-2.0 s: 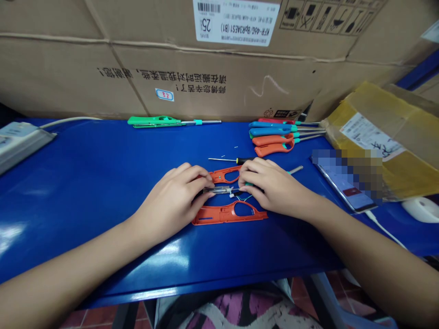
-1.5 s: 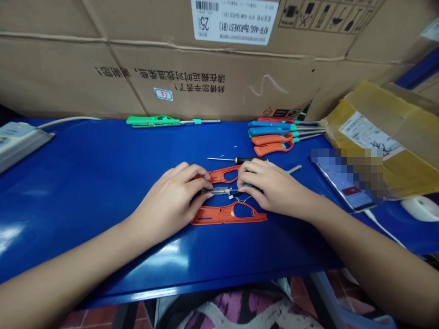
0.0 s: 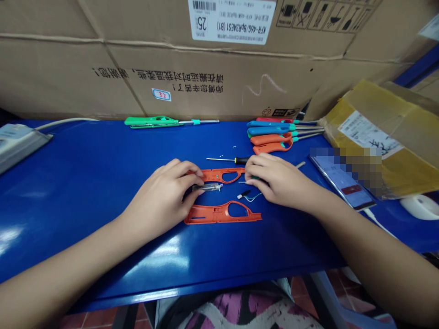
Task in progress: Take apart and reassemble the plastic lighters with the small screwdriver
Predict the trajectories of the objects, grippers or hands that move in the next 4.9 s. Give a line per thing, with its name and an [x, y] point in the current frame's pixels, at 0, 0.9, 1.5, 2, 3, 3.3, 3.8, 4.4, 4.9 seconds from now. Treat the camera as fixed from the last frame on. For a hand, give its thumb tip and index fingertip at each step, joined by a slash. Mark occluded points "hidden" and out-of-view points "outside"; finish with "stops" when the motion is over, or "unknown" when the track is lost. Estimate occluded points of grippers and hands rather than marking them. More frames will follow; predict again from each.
orange lighter shell half: [219, 214] [225, 214] [236, 216] stops
clear lighter fuel tank: [206, 187] [213, 188] [205, 189] [198, 195] [203, 189] [204, 183] [214, 184] stops
metal lighter nozzle with wired igniter: [281, 175] [273, 178] [275, 178] [266, 182] [264, 183] [265, 182] [274, 179] [283, 175] [293, 171]
mint green lighter trigger: [254, 178] [253, 181] [239, 181] [238, 181] [238, 179] [239, 176] [240, 172] [233, 183] [235, 191]
left hand: [203, 189]/[206, 189] [212, 224]/[212, 213] [205, 193]/[202, 188] [197, 198]/[205, 190] [203, 191]/[203, 190] [207, 189]/[203, 189] [215, 205]/[211, 196] [223, 208]/[223, 187] [234, 195]/[229, 194]
right hand: [248, 180]/[247, 185] [266, 177]/[263, 175] [248, 184]/[253, 187] [245, 187]/[252, 186] [247, 183]/[252, 186] [250, 182]/[255, 186] [254, 175]/[253, 178] [251, 194]/[249, 196] [237, 196]/[226, 183]

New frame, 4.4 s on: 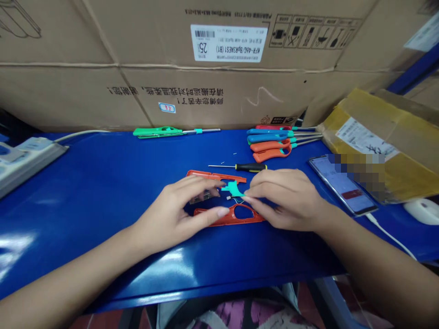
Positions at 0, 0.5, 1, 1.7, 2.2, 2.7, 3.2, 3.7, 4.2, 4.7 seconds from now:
metal lighter nozzle with wired igniter: [280, 181] [288, 177] [282, 181] [292, 210] [266, 209] hidden hidden hidden hidden [266, 211]
mint green lighter trigger: [233, 189] [235, 196] [274, 183] [283, 210] [256, 203] [245, 211] [241, 211] [236, 211] stops
left hand: [224, 212]/[224, 192] [234, 200]/[229, 200] [230, 193]/[233, 192] [228, 208]/[232, 207] [227, 209]/[234, 205] [229, 215]/[239, 209] [230, 214]/[238, 213] [228, 226]/[231, 215] [227, 222]/[229, 215] [226, 221]/[229, 215]
right hand: [250, 199]/[248, 202] [237, 201]/[227, 189] [279, 186]/[273, 184] [294, 211]/[288, 215] [261, 212]/[257, 208] [246, 223]/[245, 216] [240, 222]/[238, 215] [237, 218]/[235, 215] [237, 214]/[237, 210] [252, 215]/[249, 219]

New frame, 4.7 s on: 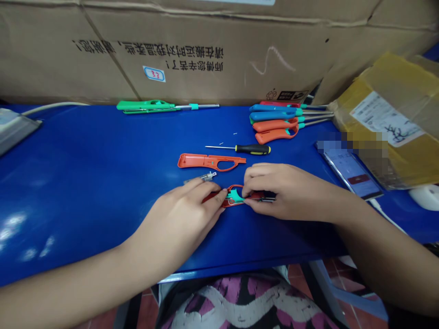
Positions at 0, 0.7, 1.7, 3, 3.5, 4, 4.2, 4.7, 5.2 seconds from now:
metal lighter nozzle with wired igniter: [268, 196] [275, 197] [267, 195] [266, 194] [266, 195] [267, 194] [267, 194] [291, 187] [267, 191]
left hand: [224, 207]/[227, 199] [224, 206]/[228, 198] [225, 208]/[227, 200] [225, 207]/[228, 199] [224, 205]/[232, 197] [229, 198]/[232, 201] [227, 195]/[234, 196] [227, 195]/[236, 195] [222, 191]/[235, 183]
right hand: [252, 200]/[249, 204] [263, 201]/[264, 202] [256, 195]/[254, 198] [240, 201]/[240, 187] [247, 201]/[242, 188] [248, 198]/[249, 198] [246, 198]/[244, 195] [237, 196]/[235, 191] [244, 179]/[246, 179]

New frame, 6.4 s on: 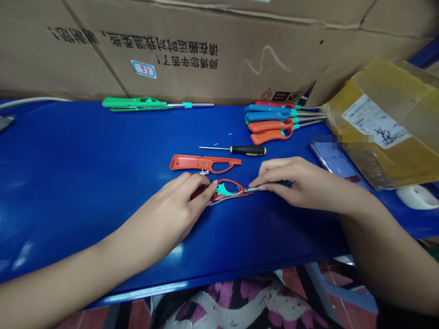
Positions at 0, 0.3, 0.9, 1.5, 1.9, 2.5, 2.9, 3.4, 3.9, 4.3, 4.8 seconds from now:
orange lighter shell half: [217, 194] [217, 195] [219, 196] [220, 197] [223, 193] [226, 191] [225, 192] [225, 193] [225, 193] [224, 195] [219, 205]
metal lighter nozzle with wired igniter: [259, 188] [260, 188] [266, 184] [268, 185] [268, 184] [264, 186] [263, 186] [262, 188] [279, 181] [265, 186] [263, 189]
mint green lighter trigger: [224, 190] [224, 190] [226, 192] [229, 192] [228, 192] [228, 194] [228, 195] [226, 195] [225, 195] [228, 196] [232, 196]
left hand: [208, 204]/[218, 189] [211, 204]/[220, 189] [215, 203]/[223, 189] [216, 209]/[227, 186] [220, 205]/[221, 203] [219, 206]/[226, 199] [221, 208]/[225, 205] [220, 207]/[221, 207] [218, 211]/[226, 206] [216, 212]/[226, 206] [221, 213]/[230, 203]
right hand: [261, 187]/[249, 193] [261, 187]/[252, 192] [244, 191]/[249, 191] [246, 191]/[247, 189] [242, 189]/[244, 186] [240, 194]/[239, 191] [245, 193]/[239, 194] [239, 195]/[238, 196] [238, 196]/[236, 200] [244, 191]/[243, 195] [243, 196]/[236, 195]

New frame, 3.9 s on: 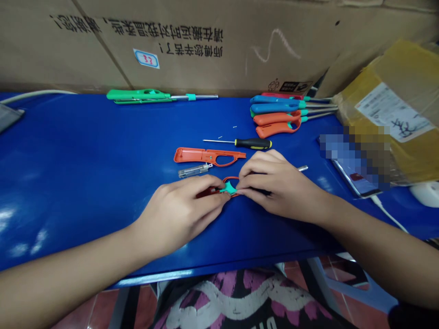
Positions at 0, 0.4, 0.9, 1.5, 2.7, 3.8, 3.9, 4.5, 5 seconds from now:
orange lighter shell half: [228, 186] [228, 188] [223, 197] [218, 200] [222, 189] [228, 180] stops
clear lighter fuel tank: [194, 171] [194, 171] [194, 171] [198, 176] [205, 179] [218, 191] stops
metal lighter nozzle with wired igniter: [285, 174] [270, 179] [268, 182] [285, 172] [296, 174] stops
mint green lighter trigger: [229, 188] [232, 189] [236, 189] hidden hidden [233, 181] stops
left hand: [222, 203]/[230, 199] [220, 205]/[229, 198] [225, 205]/[234, 195] [201, 179]/[197, 176] [211, 185]/[220, 179] [216, 196]/[230, 187] [216, 196]/[230, 186] [217, 197]/[233, 188] [218, 198]/[232, 189]
right hand: [242, 189]/[240, 193] [248, 184]/[247, 188] [247, 189]/[240, 187] [236, 201]/[232, 203] [237, 187]/[233, 189] [234, 191]/[233, 195] stops

